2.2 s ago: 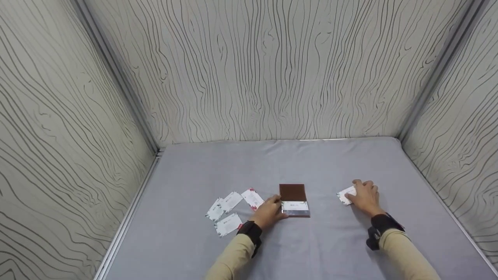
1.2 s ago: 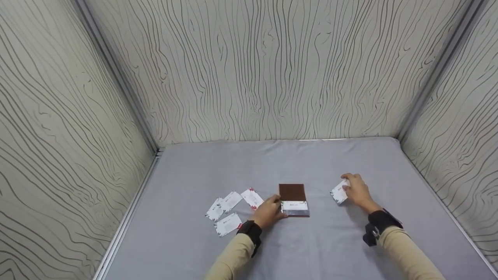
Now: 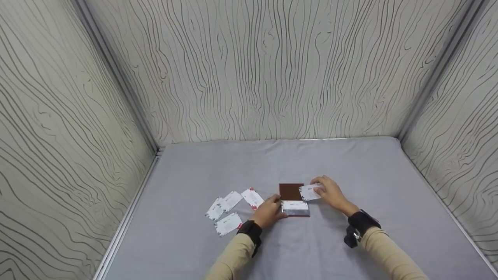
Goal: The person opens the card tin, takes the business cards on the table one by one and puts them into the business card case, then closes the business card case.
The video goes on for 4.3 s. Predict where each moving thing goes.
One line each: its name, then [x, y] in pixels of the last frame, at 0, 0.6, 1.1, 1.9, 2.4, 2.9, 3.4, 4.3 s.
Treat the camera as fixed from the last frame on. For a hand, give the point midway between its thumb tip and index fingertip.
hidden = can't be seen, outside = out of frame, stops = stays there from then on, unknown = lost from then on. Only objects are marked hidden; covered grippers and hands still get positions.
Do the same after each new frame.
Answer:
white business card with dark pattern: [311, 192] [299, 195] [294, 200] [293, 202] stops
right hand: [319, 193] [308, 196] [302, 201] [300, 204] [300, 208] [302, 208] [309, 212] [309, 214]

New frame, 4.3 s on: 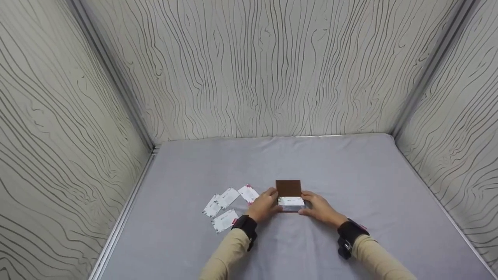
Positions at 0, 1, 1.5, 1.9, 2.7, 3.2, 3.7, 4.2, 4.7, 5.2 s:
white business card with red corners: [250, 195] [250, 195] [250, 195] [252, 195] [252, 195] [252, 193] [256, 193] [257, 189] [265, 189] [278, 189]
left hand: [286, 207] [259, 200] [258, 202] [257, 201] [255, 200] [256, 203] [259, 197] [259, 190] [266, 195] [279, 194]

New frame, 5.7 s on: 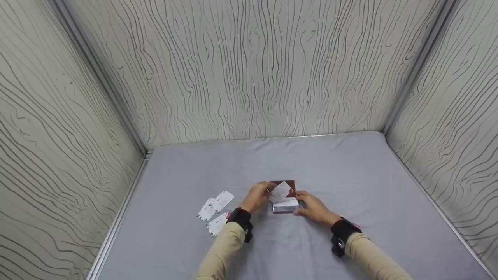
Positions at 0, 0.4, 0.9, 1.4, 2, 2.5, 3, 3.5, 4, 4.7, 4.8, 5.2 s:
white business card with red corners: [280, 192] [283, 195] [285, 199] stops
left hand: [279, 197] [282, 199] [285, 200] [285, 201] [285, 207] [284, 207] [268, 203] [253, 201] [240, 201] [229, 208] stops

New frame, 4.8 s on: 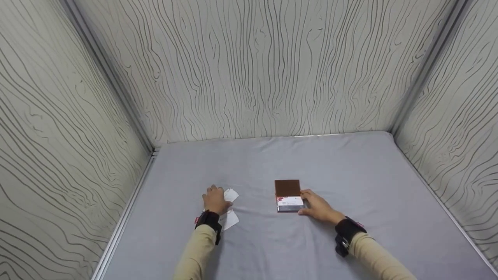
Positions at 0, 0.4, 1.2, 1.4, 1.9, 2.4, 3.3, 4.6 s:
white business card with green pattern: [230, 196] [230, 196] [234, 193] [235, 191] [243, 186] [255, 181] [284, 192] [288, 194]
left hand: [233, 205] [233, 203] [233, 195] [234, 194] [241, 190] [253, 187] [282, 195] [285, 197]

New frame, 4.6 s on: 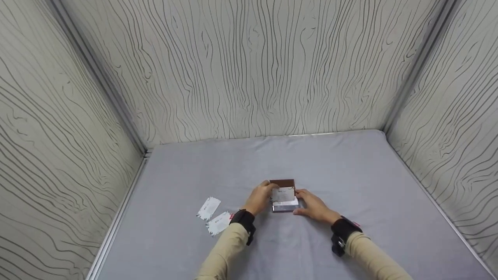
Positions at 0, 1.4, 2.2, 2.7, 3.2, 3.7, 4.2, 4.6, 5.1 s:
left hand: [280, 197] [283, 203] [286, 210] [281, 209] [250, 206] [238, 218] [233, 222] [231, 223] [235, 217]

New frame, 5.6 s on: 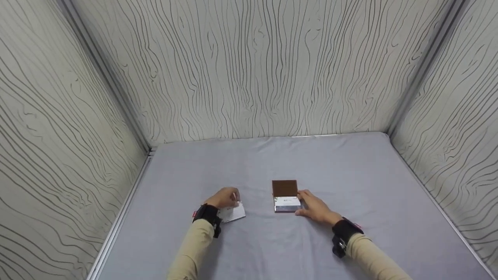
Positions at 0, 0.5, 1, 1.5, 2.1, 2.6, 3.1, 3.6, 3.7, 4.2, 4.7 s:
white business card with teal pattern: [233, 212] [244, 204] [258, 196] [268, 191] [280, 191] [287, 195] [289, 195] [289, 199] stops
left hand: [244, 209] [255, 202] [267, 197] [273, 194] [281, 194] [290, 197] [293, 198] [292, 201] [291, 202] [292, 206] [291, 207]

